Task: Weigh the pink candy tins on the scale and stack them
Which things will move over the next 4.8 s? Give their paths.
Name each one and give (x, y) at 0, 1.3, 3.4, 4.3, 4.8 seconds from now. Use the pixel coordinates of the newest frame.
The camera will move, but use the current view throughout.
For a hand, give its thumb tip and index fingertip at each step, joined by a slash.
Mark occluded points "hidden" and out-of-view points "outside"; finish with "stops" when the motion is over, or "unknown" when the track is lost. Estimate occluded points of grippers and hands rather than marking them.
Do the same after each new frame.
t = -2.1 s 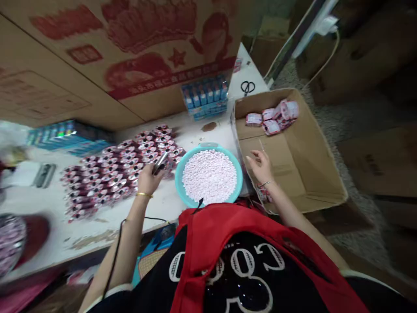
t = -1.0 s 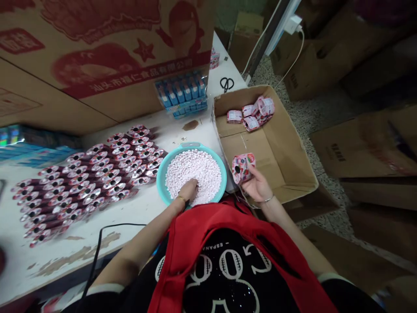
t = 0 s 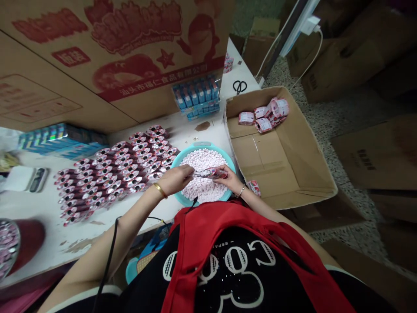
pink candy pouch: (216, 173) (224, 173) (99, 222) stops
pink candy pouch: (254, 188) (254, 188) (257, 175) (223, 183) (214, 173)
right hand: (214, 180)/(217, 170) (221, 179)/(226, 170) (257, 175)/(259, 168) (229, 185)/(231, 181) (215, 174)/(218, 169)

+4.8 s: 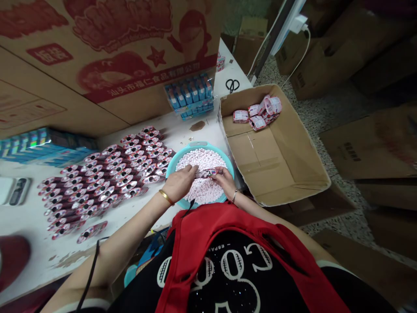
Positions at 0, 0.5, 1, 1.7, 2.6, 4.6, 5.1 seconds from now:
metal scoop: (201, 174) (188, 175) (198, 173) (199, 180) hidden (186, 170) (204, 169)
pink candy pouch: (212, 173) (216, 173) (216, 180) (208, 177) (125, 214) (121, 214) (121, 214)
pink candy pouch: hidden hidden hidden hidden hidden (244, 135) (230, 172)
left hand: (193, 176)/(198, 170) (186, 176)/(187, 176) (198, 175)/(198, 173) (188, 183)/(190, 183) (116, 221)/(116, 212) (181, 175)/(183, 172) (205, 171)/(208, 168)
right hand: (213, 174)/(216, 169) (219, 175)/(221, 169) (219, 181)/(221, 176) (210, 179)/(211, 173) (176, 206)/(177, 199) (239, 138)/(241, 139) (230, 179)/(232, 170)

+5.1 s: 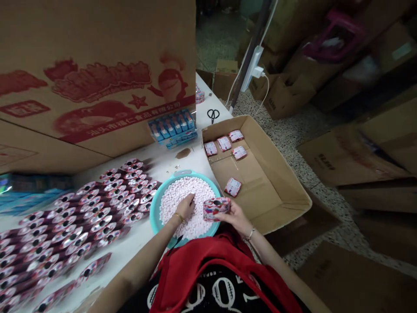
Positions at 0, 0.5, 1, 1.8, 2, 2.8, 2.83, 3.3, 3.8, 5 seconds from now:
metal scoop: (194, 199) (183, 206) (189, 209) (190, 209) (183, 211) (193, 216) (192, 217) (121, 241) (170, 218) (183, 211)
pink candy pouch: (216, 209) (207, 202) (202, 206) (210, 197) (203, 200) (193, 222) (191, 225) (114, 256) (117, 247) (117, 247)
pink candy pouch: (233, 187) (233, 187) (233, 187) (233, 187) (233, 187) (233, 187) (233, 187) (235, 192) (233, 186) (197, 202)
left hand: (194, 202)/(198, 197) (180, 213)/(181, 208) (178, 213)/(179, 213) (183, 217)/(186, 210) (176, 219)/(178, 213) (187, 233)/(184, 219) (184, 234)/(181, 221) (117, 255)/(115, 248) (163, 227)/(165, 221) (175, 221)/(177, 216)
right hand: (218, 214)/(220, 202) (209, 208)/(207, 200) (205, 211)/(199, 204) (208, 202)/(209, 195) (206, 205)/(203, 198) (189, 225)/(186, 220) (188, 226)/(184, 220) (227, 187)/(237, 185) (229, 192)/(235, 183) (200, 199)/(203, 197)

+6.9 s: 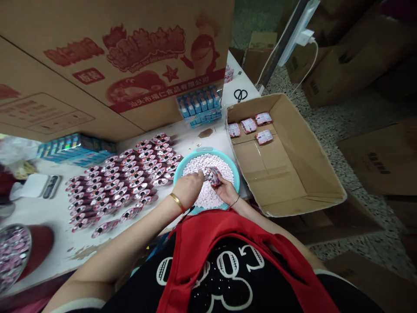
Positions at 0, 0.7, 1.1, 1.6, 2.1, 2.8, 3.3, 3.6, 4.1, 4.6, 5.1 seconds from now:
metal scoop: (206, 177) (160, 178) (159, 186) (196, 184) (210, 178) (207, 175) (202, 174) (209, 180) (201, 178) (206, 178) (202, 184)
pink candy pouch: (214, 177) (164, 185) (160, 190) (157, 195) stops
pink candy pouch: (265, 137) (265, 137) (262, 132) (260, 140) (232, 175) (214, 174) (223, 174) (231, 179) (221, 178) (219, 179) (204, 191)
left hand: (195, 180)/(200, 176) (170, 187)/(164, 186) (160, 193)/(154, 188) (191, 188)/(194, 187) (207, 183)/(208, 180) (196, 179)/(200, 180) (201, 177)/(205, 176) (207, 185)/(211, 181) (192, 183)/(196, 180) (195, 180)/(198, 181) (197, 194)/(194, 185)
right hand: (217, 175)/(216, 173) (200, 181)/(200, 174) (258, 131)/(266, 125) (256, 144)/(264, 133) (235, 173)/(238, 170) (218, 170)/(217, 169) (226, 179)/(227, 170) (227, 186)/(230, 176) (221, 184)/(226, 175) (217, 186)/(220, 175) (202, 195)/(200, 185)

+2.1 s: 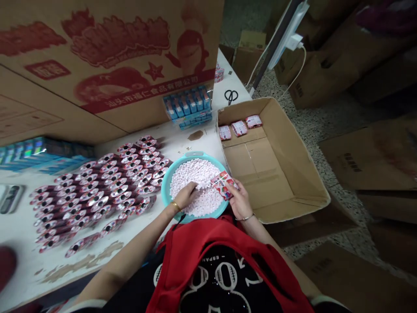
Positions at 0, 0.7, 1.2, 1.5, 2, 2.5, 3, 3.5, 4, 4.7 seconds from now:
metal scoop: (201, 185) (197, 186) (192, 181) (200, 187) (191, 188) (196, 189) (193, 195) (187, 187) (182, 181) (200, 191)
pink candy pouch: (223, 184) (205, 182) (215, 183) (223, 188) (212, 185) (211, 186) (195, 201) (170, 207) (149, 211) (149, 211)
pink candy pouch: (239, 128) (239, 128) (239, 128) (239, 128) (239, 128) (239, 128) (239, 128) (239, 128) (235, 129) (228, 183)
left hand: (198, 191)/(199, 187) (186, 191)/(190, 191) (191, 184)/(195, 182) (198, 192)/(202, 187) (181, 194)/(186, 190) (184, 193)/(187, 193) (187, 206)/(184, 196) unknown
right hand: (227, 183)/(229, 178) (209, 178)/(208, 176) (218, 189)/(218, 178) (219, 196)/(222, 184) (212, 193)/(217, 182) (208, 195)/(211, 183) (192, 207)/(190, 196) (233, 136)/(234, 135) (231, 129)/(237, 125) (235, 182)/(221, 176)

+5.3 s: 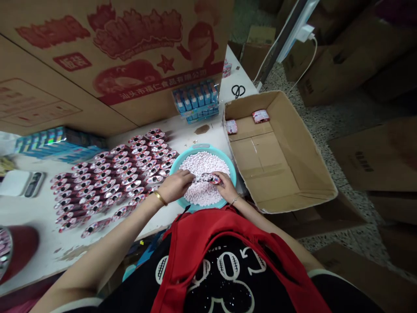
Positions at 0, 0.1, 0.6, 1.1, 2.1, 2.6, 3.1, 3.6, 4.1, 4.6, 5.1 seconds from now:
metal scoop: (199, 179) (202, 179) (191, 186) (205, 184) (205, 181) (131, 215) (140, 192) (202, 170) (204, 182) (199, 177) (193, 166)
pink candy pouch: (211, 178) (212, 179) (221, 174) (224, 170) (206, 187) (134, 220) (135, 216) (136, 213) stops
pink candy pouch: (231, 127) (231, 127) (231, 127) (231, 127) (231, 127) (231, 127) (229, 125) (243, 132) (222, 169) (211, 173) (219, 171)
left hand: (192, 182)/(194, 180) (196, 181)/(197, 182) (185, 186)/(188, 186) (201, 188)/(205, 185) (200, 195)/(197, 183) (132, 224)/(129, 218) (144, 198)/(140, 192) (197, 174)/(203, 171) (200, 187)/(202, 183) (190, 181)/(195, 175) (187, 170)/(191, 168)
right hand: (215, 183)/(211, 174) (215, 183)/(210, 174) (222, 177)/(221, 169) (221, 173)/(223, 166) (203, 190)/(200, 183) (203, 173)/(203, 170) (227, 123)/(230, 117) (245, 128)/(240, 126) (227, 163)/(227, 160) (217, 168)/(213, 166) (226, 166)/(219, 165)

